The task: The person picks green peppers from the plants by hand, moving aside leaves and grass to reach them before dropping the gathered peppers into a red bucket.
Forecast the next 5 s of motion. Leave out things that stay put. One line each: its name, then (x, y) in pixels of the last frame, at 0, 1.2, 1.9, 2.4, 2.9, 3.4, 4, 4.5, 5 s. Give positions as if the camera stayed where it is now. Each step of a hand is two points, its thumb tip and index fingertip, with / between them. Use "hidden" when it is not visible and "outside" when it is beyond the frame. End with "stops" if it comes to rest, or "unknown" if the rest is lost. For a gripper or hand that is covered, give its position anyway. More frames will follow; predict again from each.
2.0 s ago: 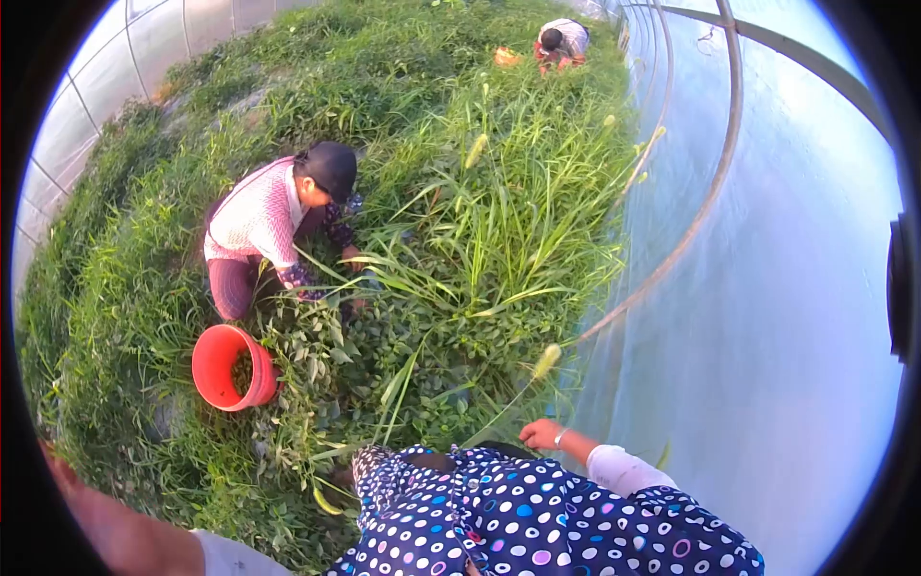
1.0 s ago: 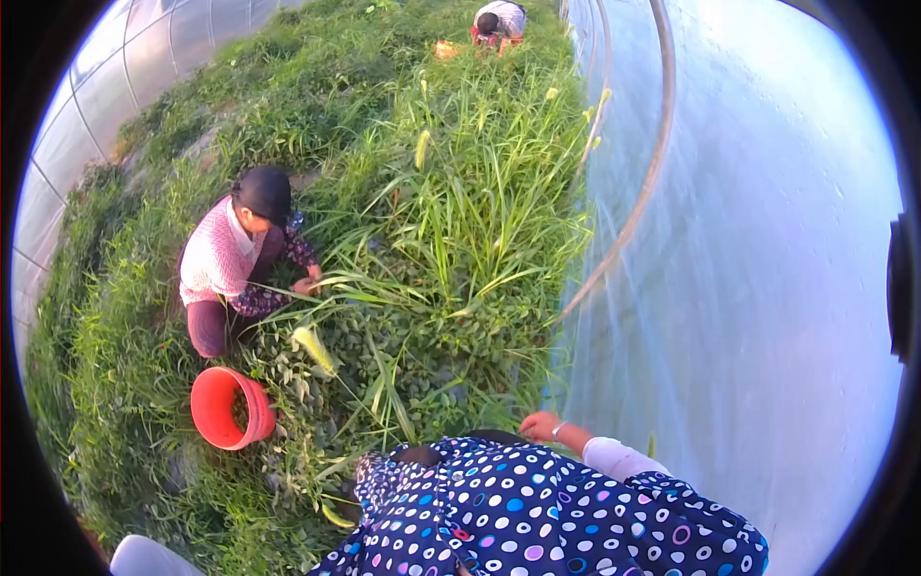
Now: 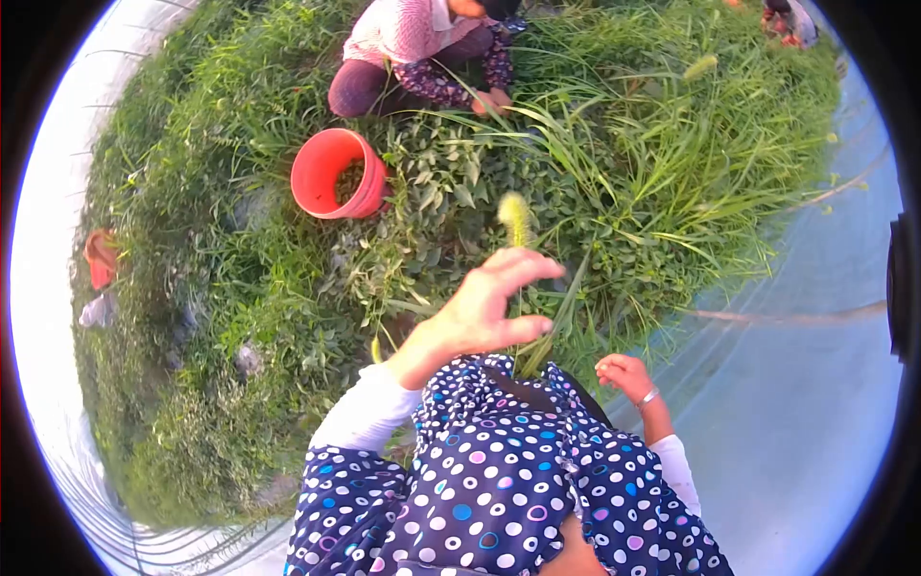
pepper plant branch: hidden hidden (531, 244) (531, 244) (534, 263) (572, 275) (578, 281) (583, 293) (584, 293)
left hand: (543, 331)/(556, 269) (351, 234)/(348, 242) (473, 183)/(468, 162) (457, 237)/(455, 236) (480, 211)/(477, 204) (518, 233)/(514, 216) (547, 263)/(552, 263) (562, 279)/(567, 285) (566, 279)/(571, 288)
right hand: (604, 370)/(598, 369) (514, 217)/(510, 213) (548, 237)/(544, 231) (520, 180)/(523, 163) (526, 242)/(522, 236) (572, 254)/(568, 240) (594, 247)/(603, 234) (615, 252)/(624, 247) (582, 292)/(581, 284)

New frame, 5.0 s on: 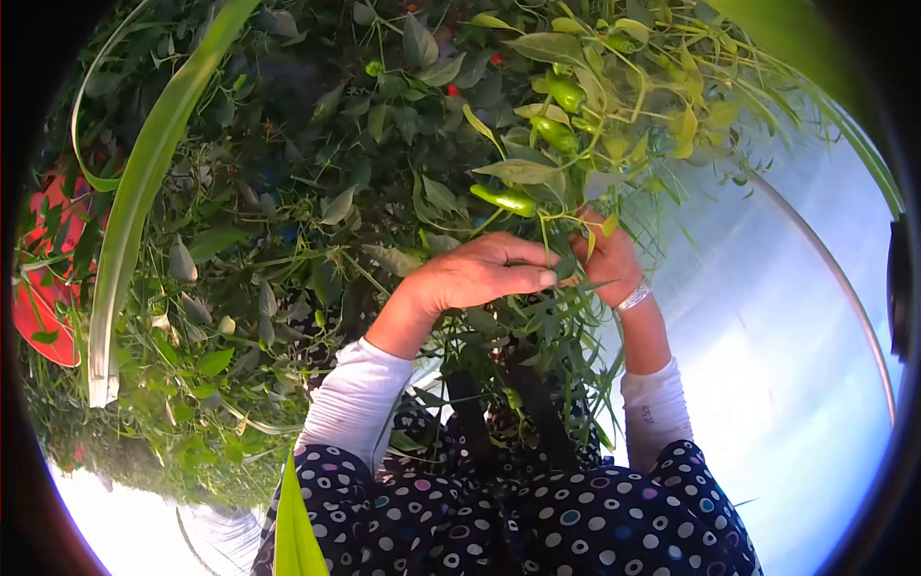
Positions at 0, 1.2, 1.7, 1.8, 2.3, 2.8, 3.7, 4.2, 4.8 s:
pepper plant branch: (554, 166) (502, 139) (488, 139) (488, 138) (494, 148) (499, 148) (484, 151) (482, 145) (488, 140)
left hand: (548, 281)/(557, 274) (442, 206)/(498, 207) (494, 176)/(503, 163) (505, 186)/(508, 172) (520, 214)/(528, 196) (518, 209)/(523, 195) (511, 209)/(518, 202) (499, 199)/(503, 183) (494, 198)/(504, 191)
right hand: (577, 239)/(569, 212) (601, 186)/(600, 155) (549, 225)/(559, 186) (544, 222)/(554, 183) (557, 241)/(561, 220) (525, 317)/(498, 310) (499, 250)/(503, 230) (486, 259)/(486, 237) (506, 307)/(514, 288)

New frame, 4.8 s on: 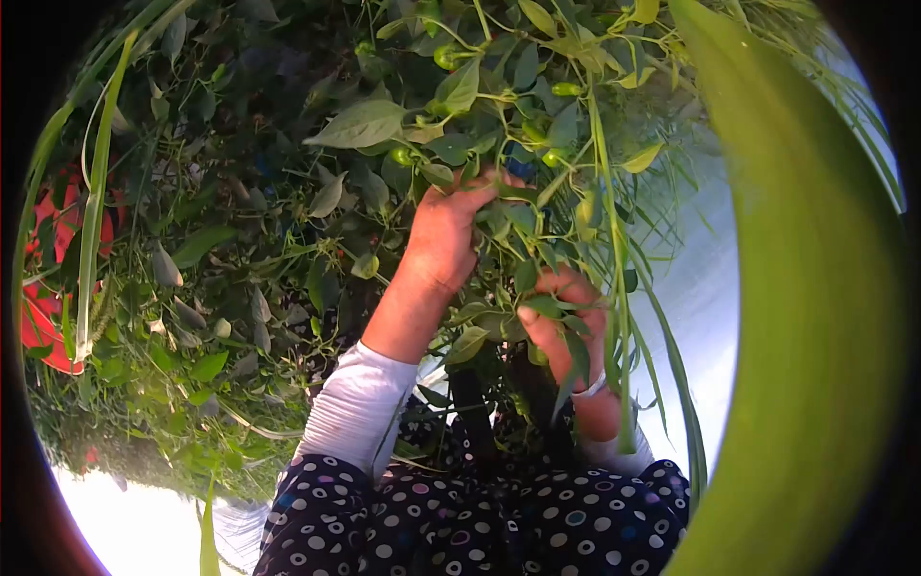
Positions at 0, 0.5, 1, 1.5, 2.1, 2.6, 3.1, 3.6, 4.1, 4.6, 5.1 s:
bunch of green peppers: hidden hidden hidden (544, 250) (543, 360) (507, 169) (548, 247) (520, 239) (349, 248) (290, 231) (286, 216)
pepper plant branch: (497, 122) (486, 117) (491, 124) (497, 132) (504, 119) (515, 101) (542, 147) (506, 104) (437, 87) (382, 66) (378, 59)
left hand: (504, 183)/(515, 176) (486, 163)/(493, 163) (531, 193)/(525, 159) (479, 193)/(479, 134) (484, 188)/(500, 137) (491, 202)/(494, 152) (526, 281)/(535, 238) (488, 227)/(451, 199) (218, 239)/(296, 151) (258, 230)/(296, 163) (267, 209)/(284, 182)
right hand: (519, 308)/(527, 285) (595, 193)/(587, 160) (589, 156)/(549, 132) (572, 230)/(545, 201) (556, 369)/(536, 309) (488, 182)/(482, 129) (536, 264)/(526, 234) (510, 264)/(506, 222) (343, 259)/(333, 218) (273, 145)/(278, 168) (275, 142)/(274, 152)

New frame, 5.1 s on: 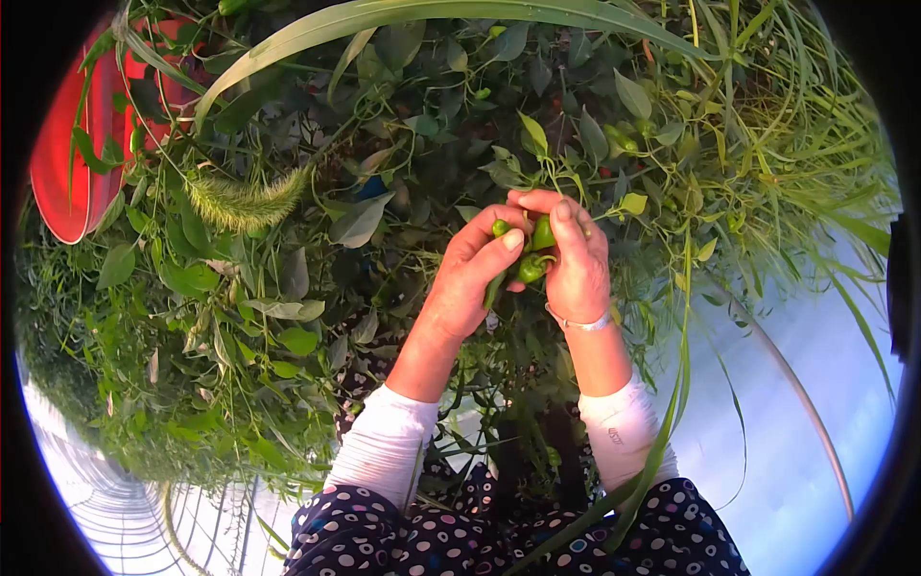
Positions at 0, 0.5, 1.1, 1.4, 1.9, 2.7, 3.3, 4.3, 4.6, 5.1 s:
bunch of green peppers: (522, 252) (532, 261) (547, 289) (539, 275) (524, 241) (504, 226) hidden (581, 313) (589, 314) (618, 333)
handful of green peppers: hidden hidden hidden hidden hidden (710, 201) (673, 333) (638, 194) (642, 220) (648, 264)
pepper plant branch: (561, 166) (575, 202) (581, 187) (570, 177) (570, 177) (570, 177) (570, 177) (570, 177) (570, 177) (607, 262)
tall grass clump: (727, 94) (727, 94) (727, 94) (727, 94) (737, 76) (752, 174) stops
left hand: (515, 238)/(523, 225) (545, 241)/(563, 245) (560, 293)/(574, 283) (539, 277)/(570, 249) (534, 232)/(555, 210) (510, 214)/(511, 186) (575, 328)/(579, 309) (579, 325)/(582, 305) (587, 326)/(590, 307) (627, 342)/(636, 330)
right hand: (567, 205)/(528, 200) (560, 252)/(559, 237) (591, 229)/(577, 218) (589, 275)/(605, 236) (563, 58)/(563, 49) (693, 210)/(697, 157) (642, 318)/(644, 287) (643, 204)/(645, 194) (668, 234)/(662, 216) (684, 298)/(671, 267)

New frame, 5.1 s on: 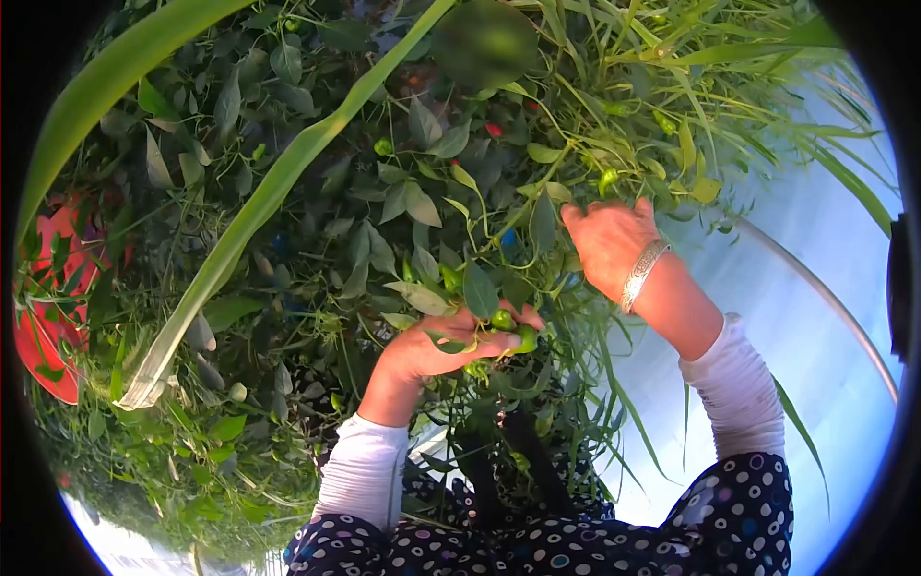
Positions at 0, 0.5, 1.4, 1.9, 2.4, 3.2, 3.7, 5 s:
bunch of green peppers: (504, 334) (469, 271) (413, 232) hidden hidden hidden hidden (442, 298)
handful of green peppers: (513, 243) (538, 291) (603, 233) (596, 193) (632, 260) (685, 176) (695, 266) (643, 225)
pepper plant branch: (475, 252) (482, 215) (466, 192) (437, 172) (435, 171) (456, 160) (467, 174) (473, 191)
left hand: (516, 343)/(531, 321) (477, 266)/(485, 234) (436, 238)/(426, 226) (421, 220)/(418, 209) (424, 220)/(418, 210) (429, 219)/(427, 209) (428, 228)/(428, 215) (457, 296)/(473, 276)
right hand: (603, 250)/(578, 217) (539, 295)/(537, 283) (596, 227)/(588, 214) (600, 163)/(597, 157) (634, 231)/(622, 227) (703, 147)/(684, 141) (710, 241)/(698, 229) (651, 188)/(637, 185)

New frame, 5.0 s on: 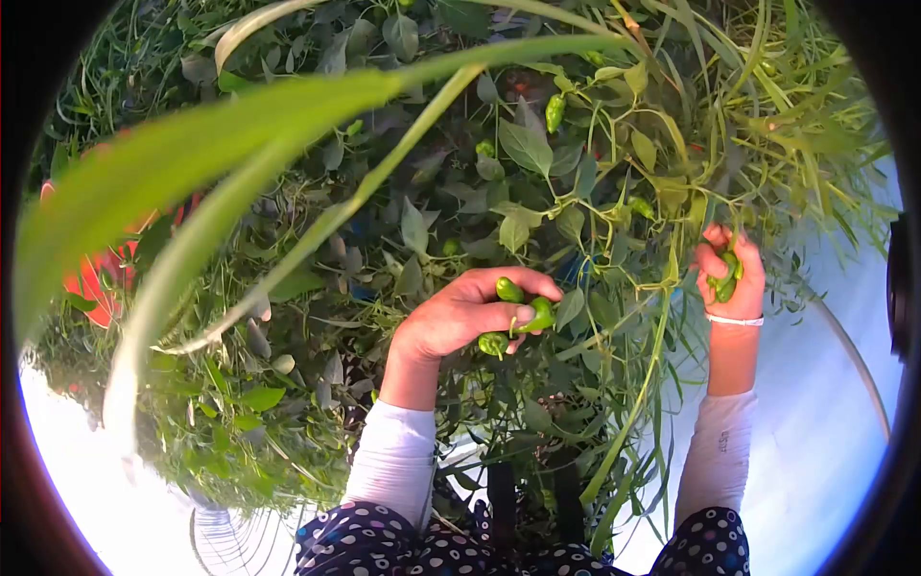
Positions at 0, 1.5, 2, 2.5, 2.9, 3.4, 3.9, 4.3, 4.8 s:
bunch of green peppers: (518, 314) (425, 264) (409, 261) (385, 261) (382, 270) (375, 395) (45, 367) hidden hidden
handful of green peppers: (725, 274) hidden (585, 159) (563, 197) (525, 260) (409, 436) hidden hidden hidden
pepper plant branch: (568, 209) (568, 209) (568, 209) hidden hidden hidden hidden hidden (592, 300)
tall grass clump: (619, 43) (445, 33) (470, 85) (520, 85) (452, 62) stops
left hand: (535, 315)/(553, 297) (390, 236)/(444, 219) (376, 239)/(419, 215) (360, 245)/(409, 224) (357, 259)/(397, 225) (321, 380)/(362, 318) (54, 418)/(61, 364) (350, 449)/(352, 401) (567, 361)/(555, 312)
right hand: (738, 236)/(726, 230) (459, 84)/(465, 77) (578, 124)/(573, 121) (513, 87)/(515, 85) (544, 104)/(543, 102) (396, 439)/(393, 404) unknown

